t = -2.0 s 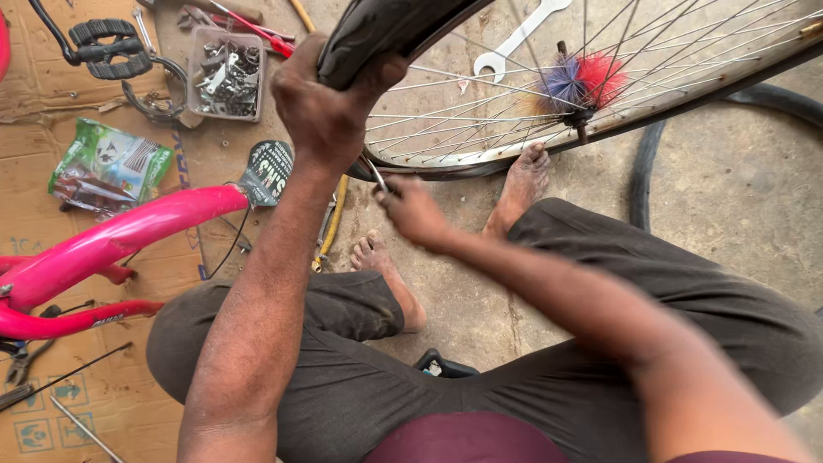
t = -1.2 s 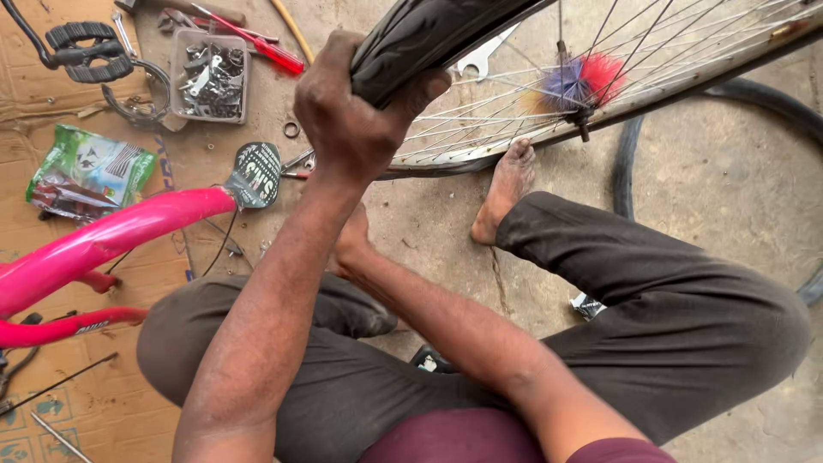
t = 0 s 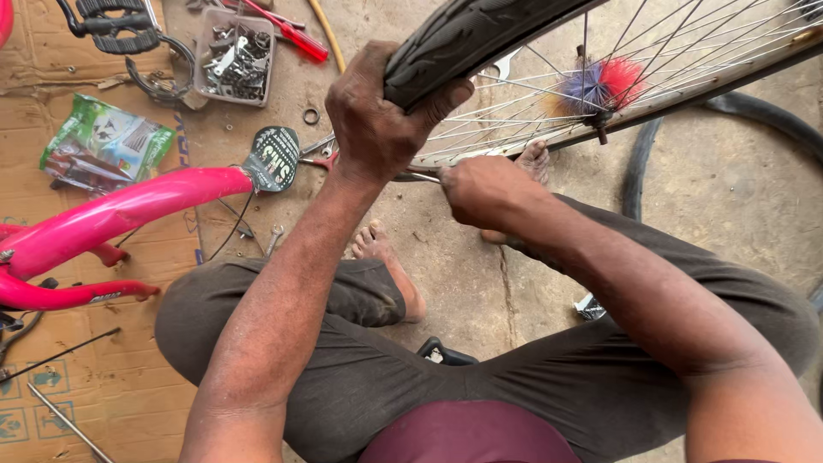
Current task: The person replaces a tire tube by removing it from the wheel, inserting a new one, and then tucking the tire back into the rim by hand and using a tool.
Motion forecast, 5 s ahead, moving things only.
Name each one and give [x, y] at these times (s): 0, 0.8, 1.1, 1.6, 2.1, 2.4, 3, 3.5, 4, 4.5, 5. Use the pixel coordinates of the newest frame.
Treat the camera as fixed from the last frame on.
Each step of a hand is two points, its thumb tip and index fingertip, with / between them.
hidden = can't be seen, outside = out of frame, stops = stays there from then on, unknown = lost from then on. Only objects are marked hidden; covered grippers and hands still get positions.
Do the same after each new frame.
bicycle wheel with black tire: [589, 85] [603, 87] [604, 94] [639, 87] [643, 143] [626, 150] [610, 138] [612, 135] [608, 124] [607, 122] [613, 117]
metal wrench used as tire lever: [430, 179] [414, 173] [396, 185] hidden hidden hidden [354, 194] [403, 179] [391, 158] [369, 183] [376, 191]
left hand: [467, 96]/[418, 62] [461, 75]/[410, 66] [475, 66]/[417, 64] [487, 106]/[429, 53] [504, 125]/[447, 61] [494, 111]/[430, 74] [478, 99]/[409, 64] [462, 115]/[403, 67] [456, 126]/[400, 76] [453, 83]/[394, 68] [475, 87]/[409, 66]
right hand: [455, 181]/[460, 184] [428, 187]/[428, 193] [381, 200]/[382, 210] [377, 182]/[376, 186] [307, 194]/[307, 201] [311, 184]/[304, 192] [324, 208]/[321, 193] [430, 201]/[423, 195] [433, 164]/[429, 164] [357, 200]/[354, 209] [284, 191]/[279, 190]

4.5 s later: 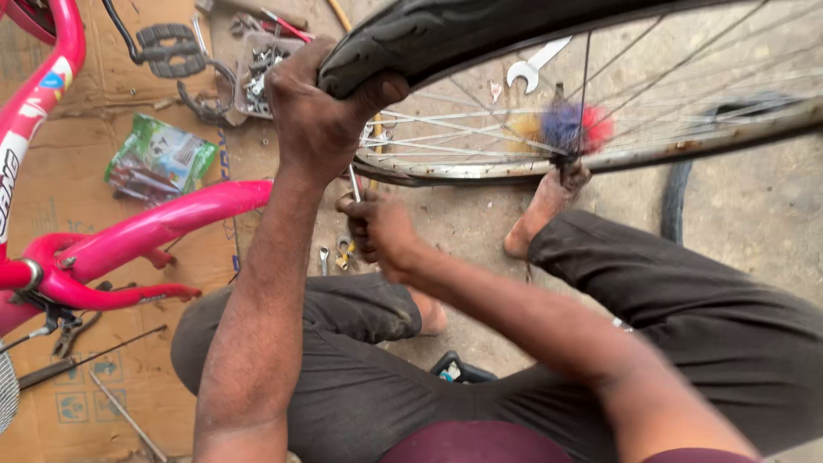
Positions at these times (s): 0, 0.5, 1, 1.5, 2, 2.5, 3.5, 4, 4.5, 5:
bicycle wheel with black tire: [563, 123] [565, 118] [563, 130] [538, 146] [552, 121] [547, 112] [518, 136] [511, 91] [513, 107] [523, 110]
metal wrench used as tire lever: [355, 188] [367, 196] [376, 203] [385, 209] [381, 176] [391, 185] [406, 200] hidden hidden hidden
left hand: [406, 90]/[358, 78] [426, 93]/[367, 75] [438, 105]/[368, 76] [409, 114]/[354, 85] [415, 116]/[357, 86] [424, 107]/[362, 80] [417, 111]/[357, 52] [426, 108]/[357, 81] [445, 114]/[367, 82] [442, 108]/[368, 54]
right hand: [344, 204]/[341, 213] [280, 196]/[276, 196] [315, 231]/[316, 224] [390, 220]/[401, 209] [410, 187]/[399, 179] [387, 201]/[372, 180] [420, 210]/[421, 209] [413, 184]/[403, 178] [366, 200]/[369, 199] [315, 187]/[326, 181]

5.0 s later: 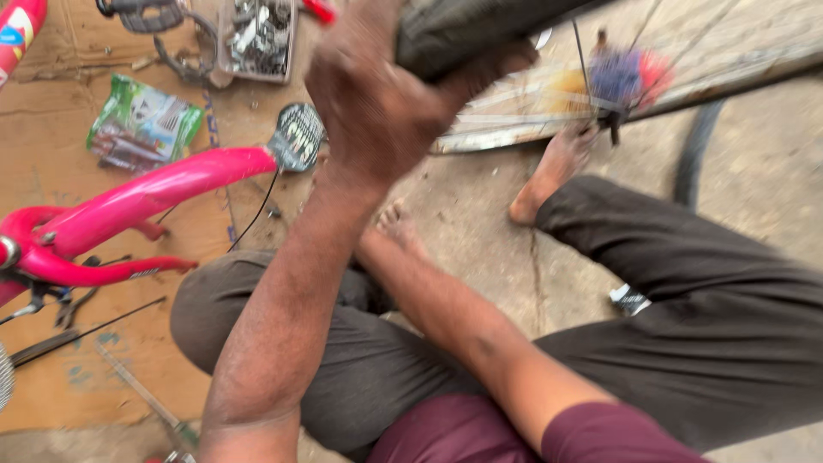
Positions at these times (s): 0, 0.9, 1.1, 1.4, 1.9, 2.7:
bicycle wheel with black tire: [610, 75] [529, 65] [510, 87] [483, 84] [507, 64] [631, 105]
left hand: [511, 71]/[429, 4] [501, 50]/outside [565, 78]/outside [572, 41]/outside [591, 39]/outside [489, 150]/[447, 77]
right hand: [320, 161]/[331, 155] [395, 212]/[395, 200] [386, 206]/[385, 196] [318, 218]/[315, 213] [260, 213]/[260, 216] outside

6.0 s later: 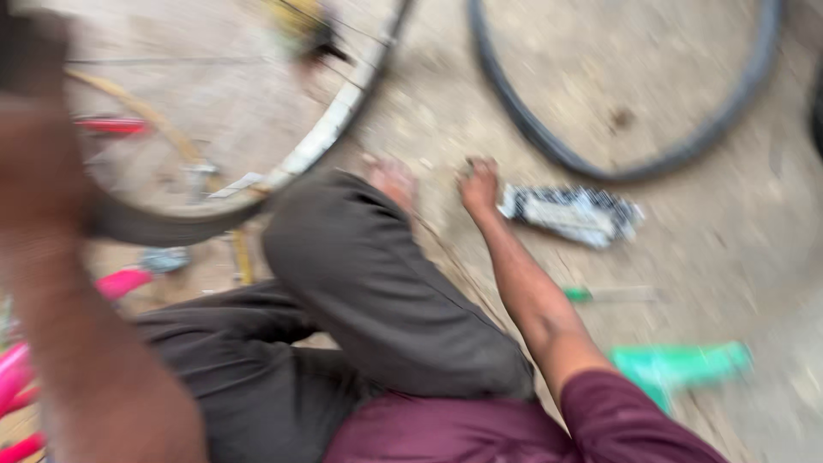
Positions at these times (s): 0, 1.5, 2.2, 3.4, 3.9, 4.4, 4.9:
bicycle wheel with black tire: hidden [17, 3] [7, 41] [30, 90] outside outside [15, 90]
right hand: [464, 176]/[471, 160] [260, 198]/[262, 192] [284, 199]/[285, 201] [289, 198]/[286, 193] [282, 191]/[282, 187] [290, 182]/[307, 184] [284, 188]/[288, 189]

